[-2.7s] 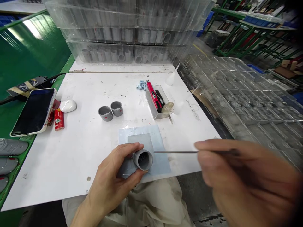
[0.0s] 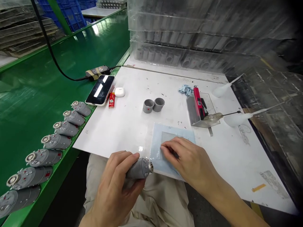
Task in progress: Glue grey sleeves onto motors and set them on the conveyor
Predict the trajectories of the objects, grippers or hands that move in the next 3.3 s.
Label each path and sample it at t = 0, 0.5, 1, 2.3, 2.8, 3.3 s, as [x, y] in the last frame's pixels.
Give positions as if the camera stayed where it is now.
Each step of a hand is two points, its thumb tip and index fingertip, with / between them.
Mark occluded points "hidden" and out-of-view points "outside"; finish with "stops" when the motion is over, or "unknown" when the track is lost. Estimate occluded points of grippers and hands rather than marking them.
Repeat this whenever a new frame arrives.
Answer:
grey cylindrical motor housing: [139, 168] [146, 158] [157, 150] [161, 150] [157, 145] [165, 156]
white glue bottle with long nozzle: [236, 119] [236, 119] [236, 119] [236, 119] [243, 118] outside
tiny silver metal piece: hidden [176, 158] [180, 152] [177, 146] stops
left hand: [136, 167]/[139, 154] [154, 156]/[154, 145] [170, 151]/[159, 140] [171, 152]/[162, 138] [160, 148]/[152, 128] [172, 159]/[162, 140]
right hand: [165, 146]/[163, 149] [181, 152]/[173, 158] [187, 146]/[178, 153] [195, 144]/[186, 138] [237, 119]/[249, 111] [259, 148]/[252, 139]

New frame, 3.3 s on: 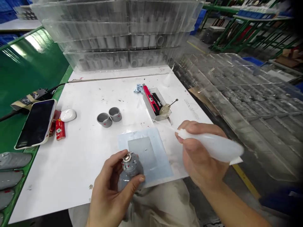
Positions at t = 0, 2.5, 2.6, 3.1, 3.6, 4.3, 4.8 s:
grey cylindrical motor housing: [131, 170] [134, 164] [133, 164] [125, 163] [126, 161] [124, 163] [125, 166]
white glue bottle with long nozzle: [215, 146] [235, 136] [251, 118] [189, 102] [184, 105] stops
tiny silver metal piece: [146, 149] [146, 149] [146, 149] [146, 149] [146, 149] [138, 152] [133, 154]
left hand: [139, 170]/[126, 152] [139, 169]/[129, 150] [139, 167]/[128, 150] [134, 165]/[120, 149] [136, 164]/[123, 148] [134, 169]/[122, 150] [136, 177]/[125, 150]
right hand: [186, 137]/[183, 128] [225, 135]/[175, 124] [263, 110]/[230, 103] [184, 105]/[187, 98] [152, 151]/[146, 151] [143, 152]/[140, 154] [142, 156]/[133, 155]

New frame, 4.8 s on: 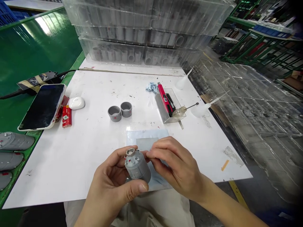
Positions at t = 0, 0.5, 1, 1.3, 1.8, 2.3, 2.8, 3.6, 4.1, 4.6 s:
grey cylindrical motor housing: [137, 166] [141, 170] [139, 167] [139, 167] [139, 168] [139, 168] [141, 168] [134, 165] [122, 167] [118, 169]
metal tweezers with yellow band: [180, 124] [180, 124] [180, 124] [180, 124] [180, 124] [231, 137] [211, 145] [193, 153] hidden hidden
tiny silver metal piece: [146, 154] [148, 152] [159, 149] [160, 151] [162, 152] [162, 152] [162, 152] [162, 151] [151, 160] [139, 170]
left hand: [151, 180]/[136, 149] [154, 181]/[144, 154] [149, 175]/[139, 153] [149, 176]/[140, 155] [148, 174]/[139, 155] [148, 173]/[139, 155] [149, 174]/[140, 155] [144, 166]/[131, 151] [140, 164]/[127, 156] [139, 164]/[124, 157]
right hand: [154, 157]/[146, 155] [152, 154]/[148, 153] [163, 150]/[160, 151] [164, 153]/[159, 153] [181, 128]/[185, 124] [241, 135]/[240, 128] [195, 147]/[198, 142] [180, 155]/[183, 151] unknown

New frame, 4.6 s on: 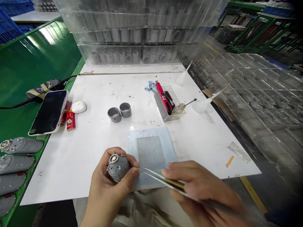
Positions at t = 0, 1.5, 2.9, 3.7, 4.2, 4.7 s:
metal tweezers with yellow band: hidden [176, 174] [178, 175] [161, 176] [163, 176] [177, 170]
tiny silver metal piece: [138, 168] [138, 169] [138, 169] [125, 159] [127, 161] [142, 158]
left hand: [138, 162]/[124, 156] [140, 163]/[124, 157] [139, 163]/[124, 158] [125, 157]/[122, 149] [125, 159]/[122, 151] [136, 156]/[122, 147]

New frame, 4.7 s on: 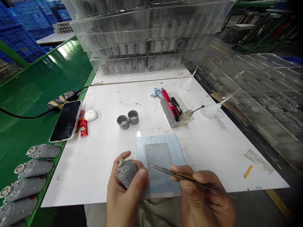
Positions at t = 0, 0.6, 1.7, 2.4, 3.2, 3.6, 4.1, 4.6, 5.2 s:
grey cylindrical motor housing: [127, 173] [138, 170] [138, 170] [138, 170] [125, 174] [126, 173] [129, 175] stops
metal tweezers with yellow band: [188, 180] [180, 169] [177, 170] [177, 170] [180, 168] [180, 173] [176, 173] [169, 173] [170, 176]
tiny silver metal piece: [152, 166] [143, 163] [140, 162] [139, 163] [145, 165] [143, 170] [137, 168] [131, 167] [131, 167]
left hand: [146, 163]/[131, 154] [149, 169]/[138, 153] [150, 169]/[140, 154] [150, 169]/[140, 154] [144, 164]/[128, 156] [143, 164]/[129, 156] [146, 165]/[135, 157] stops
right hand: [181, 178]/[193, 180] [172, 168]/[178, 166] [167, 168]/[175, 167] [167, 168]/[175, 168] [172, 169]/[178, 166] [171, 171]/[177, 169] [167, 172]/[175, 169] [160, 173]/[168, 173] [160, 174]/[169, 174]

